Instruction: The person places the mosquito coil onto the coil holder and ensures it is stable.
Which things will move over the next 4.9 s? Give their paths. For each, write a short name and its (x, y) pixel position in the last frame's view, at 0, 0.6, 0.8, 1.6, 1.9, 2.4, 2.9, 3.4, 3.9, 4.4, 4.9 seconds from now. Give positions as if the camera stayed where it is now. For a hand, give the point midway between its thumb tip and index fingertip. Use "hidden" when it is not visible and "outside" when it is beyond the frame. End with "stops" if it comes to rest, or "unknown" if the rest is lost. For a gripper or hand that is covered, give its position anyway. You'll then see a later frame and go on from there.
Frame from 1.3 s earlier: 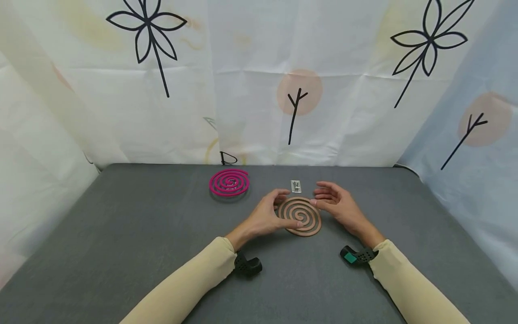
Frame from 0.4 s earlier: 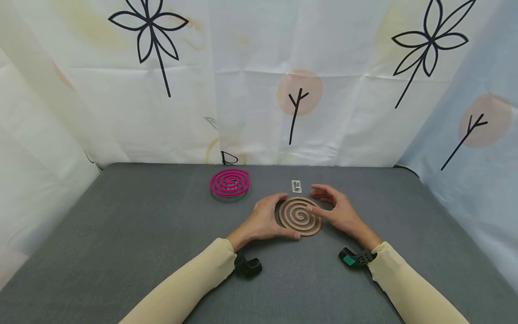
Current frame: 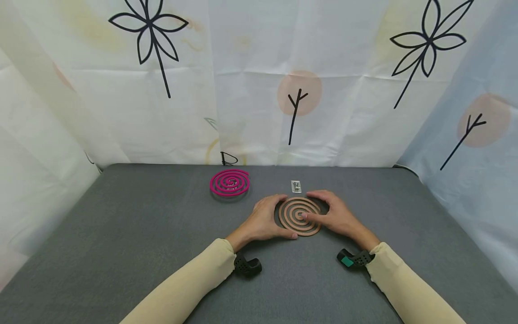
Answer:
right hand: (305, 205) (304, 208) (304, 207) (307, 202) (308, 202) (308, 201) (309, 201) (309, 200) (310, 198) stops

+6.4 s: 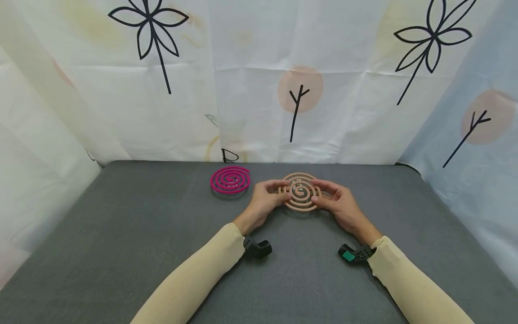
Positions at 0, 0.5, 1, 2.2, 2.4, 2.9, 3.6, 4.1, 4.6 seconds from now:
beige spiral mosquito coil: (300, 192) (299, 182) stops
left hand: (291, 189) (290, 180) stops
right hand: (312, 190) (310, 180) stops

